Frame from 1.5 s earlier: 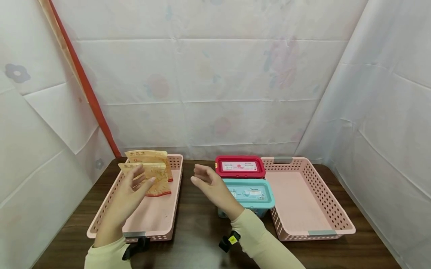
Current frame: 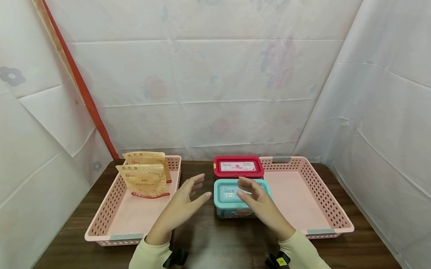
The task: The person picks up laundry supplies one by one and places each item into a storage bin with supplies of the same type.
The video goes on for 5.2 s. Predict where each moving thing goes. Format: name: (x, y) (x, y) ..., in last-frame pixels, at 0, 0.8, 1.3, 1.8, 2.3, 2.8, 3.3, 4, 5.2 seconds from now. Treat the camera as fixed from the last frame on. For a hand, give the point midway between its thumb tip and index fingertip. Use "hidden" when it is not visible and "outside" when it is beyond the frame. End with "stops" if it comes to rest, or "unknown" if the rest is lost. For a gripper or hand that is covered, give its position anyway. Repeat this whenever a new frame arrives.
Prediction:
left hand: (202, 185) (214, 186) (215, 186) (212, 184) (211, 185) (211, 186) (210, 188) (211, 189) (203, 192)
right hand: (233, 186) (249, 189) (261, 190) (269, 185) (265, 186) (264, 188) (263, 189) (263, 190) (255, 191)

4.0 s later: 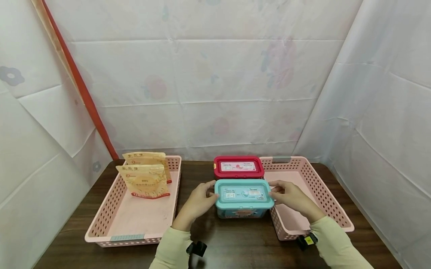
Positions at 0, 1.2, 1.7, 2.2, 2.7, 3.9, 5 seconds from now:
teal plastic laundry pod box: (243, 198) (236, 200) (230, 201) (226, 203) stops
left hand: (211, 189) (204, 192) (198, 194) (194, 195) (194, 195) stops
right hand: (263, 190) (255, 191) (249, 193) (246, 194) stops

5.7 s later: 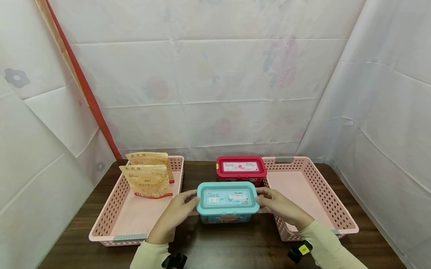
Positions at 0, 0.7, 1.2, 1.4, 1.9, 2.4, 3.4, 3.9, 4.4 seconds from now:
teal plastic laundry pod box: (228, 202) (229, 193) (231, 189) (231, 189) (240, 186) (256, 183) (292, 179) (302, 178) (307, 172)
left hand: (193, 195) (193, 186) (193, 182) (193, 182) (201, 180) (218, 177) (255, 174) (266, 172) (273, 166)
right hand: (249, 195) (253, 185) (257, 182) (257, 181) (265, 179) (282, 179) (319, 177) (331, 175) (333, 170)

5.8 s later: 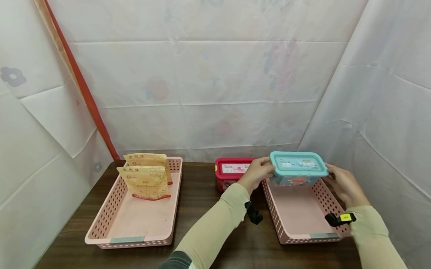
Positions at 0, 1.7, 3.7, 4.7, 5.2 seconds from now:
teal plastic laundry pod box: (298, 168) (293, 176) (294, 177) stops
left hand: (269, 162) (268, 173) (272, 166) (242, 154) (230, 150)
right hand: (321, 165) (314, 172) (314, 164) (277, 161) (262, 161)

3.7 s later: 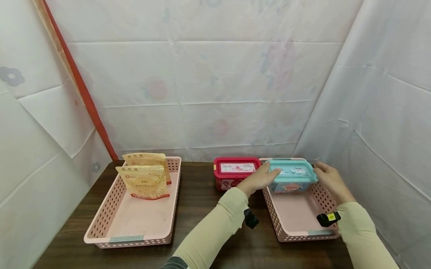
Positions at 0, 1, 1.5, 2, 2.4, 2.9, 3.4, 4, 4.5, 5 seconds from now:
red plastic laundry pod box: (236, 173) (236, 173) (236, 173) (236, 173) (236, 173) (239, 173) (238, 173) (238, 174) (236, 176) (233, 182)
left hand: (270, 165) (240, 154) (228, 150) (221, 150) (214, 152) (211, 159) (211, 162) (212, 166) (210, 167) (204, 171)
right hand: (311, 163) (275, 160) (260, 160) (256, 160) (255, 161) (253, 162) (253, 164) (252, 165) (251, 167) (249, 175)

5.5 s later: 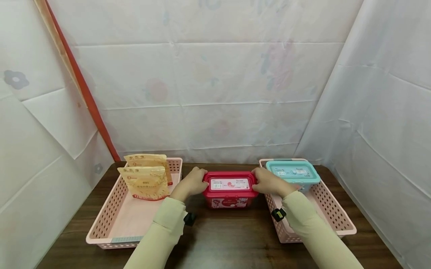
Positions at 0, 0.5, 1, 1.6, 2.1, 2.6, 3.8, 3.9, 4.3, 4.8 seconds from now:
red plastic laundry pod box: (230, 188) (227, 195) (227, 203) (225, 212) stops
left hand: (201, 178) (199, 185) (197, 194) (195, 202) (195, 204) (195, 203) (193, 209) stops
right hand: (247, 180) (246, 190) (246, 198) (247, 206) (246, 207) (246, 203) (249, 207) stops

